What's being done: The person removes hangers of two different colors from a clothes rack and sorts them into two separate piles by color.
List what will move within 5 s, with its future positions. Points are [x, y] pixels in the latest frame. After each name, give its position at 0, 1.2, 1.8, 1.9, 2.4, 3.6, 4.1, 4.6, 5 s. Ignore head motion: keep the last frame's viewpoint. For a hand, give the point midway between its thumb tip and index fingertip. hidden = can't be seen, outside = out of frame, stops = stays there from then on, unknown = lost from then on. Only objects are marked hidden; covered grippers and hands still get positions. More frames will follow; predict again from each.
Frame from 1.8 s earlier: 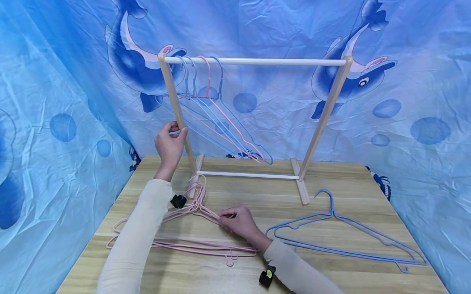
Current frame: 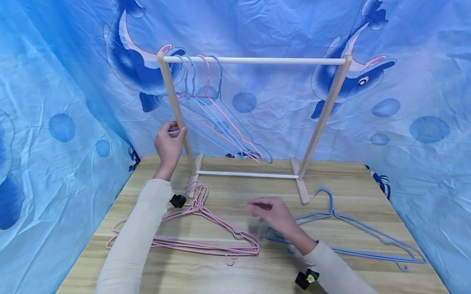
blue wire hanger: [221, 118] [221, 118] [221, 118] [221, 118] [221, 120] [244, 110] [267, 122] [285, 138] [298, 151]
right hand: [245, 208] [255, 132] [236, 121] [234, 121] [233, 123] [263, 112] [288, 126] [308, 142] [322, 154]

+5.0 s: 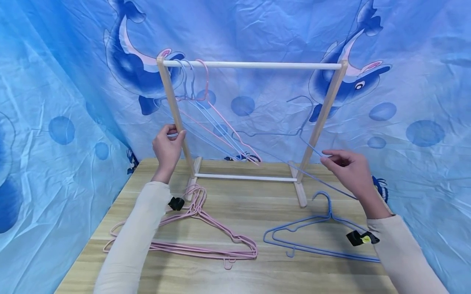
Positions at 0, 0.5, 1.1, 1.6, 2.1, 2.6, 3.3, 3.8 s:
blue wire hanger: [296, 154] [315, 172] [331, 194] [338, 216] [334, 228] [332, 231] stops
right hand: [320, 156] [342, 174] [358, 197] [365, 215] [363, 224] [358, 229] [354, 231] [350, 216]

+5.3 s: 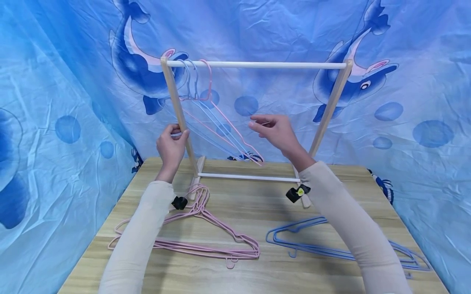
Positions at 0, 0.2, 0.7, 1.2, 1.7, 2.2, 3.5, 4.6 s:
pink wire hanger: [214, 123] [214, 123] [214, 122] [214, 122] [222, 115] [243, 117] [275, 152] [246, 196]
right hand: [246, 121] [237, 120] [223, 121] [223, 120] [233, 113] [258, 118] [294, 154] [266, 194]

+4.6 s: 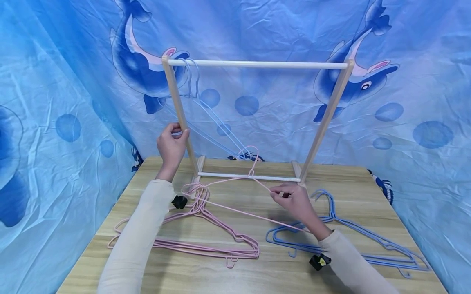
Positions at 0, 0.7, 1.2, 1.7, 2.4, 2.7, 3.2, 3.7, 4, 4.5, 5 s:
pink wire hanger: [247, 196] [211, 216] [197, 224] [195, 226] stops
right hand: [267, 194] [231, 212] [219, 220] [216, 222] [219, 222] [228, 217] [250, 198] [260, 174] [252, 145] [228, 121] [217, 120]

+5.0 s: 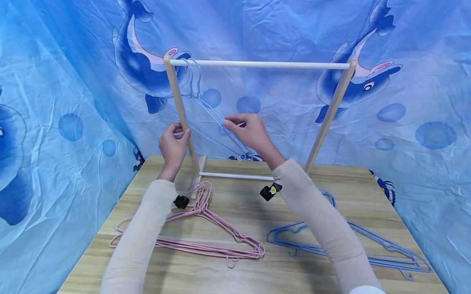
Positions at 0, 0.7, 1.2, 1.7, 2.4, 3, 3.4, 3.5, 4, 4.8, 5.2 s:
light blue wire hanger: [208, 121] [207, 121] [207, 120] [216, 112] [249, 120] [276, 141] [294, 154] [301, 158] [321, 185] [339, 220] [339, 229]
right hand: [219, 121] [218, 121] [219, 119] [230, 112] [275, 122] [303, 145] [324, 160] [329, 165] [350, 186] [370, 217] [370, 224]

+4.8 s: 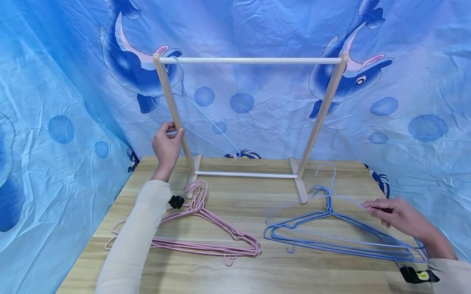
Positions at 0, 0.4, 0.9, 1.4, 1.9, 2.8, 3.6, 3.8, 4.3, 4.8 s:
light blue wire hanger: [334, 215] [334, 223] [332, 227] stops
right hand: [365, 210] [366, 217] [358, 223] [353, 224] [351, 220] [314, 153] [240, 120] [225, 115] [204, 118] [203, 117]

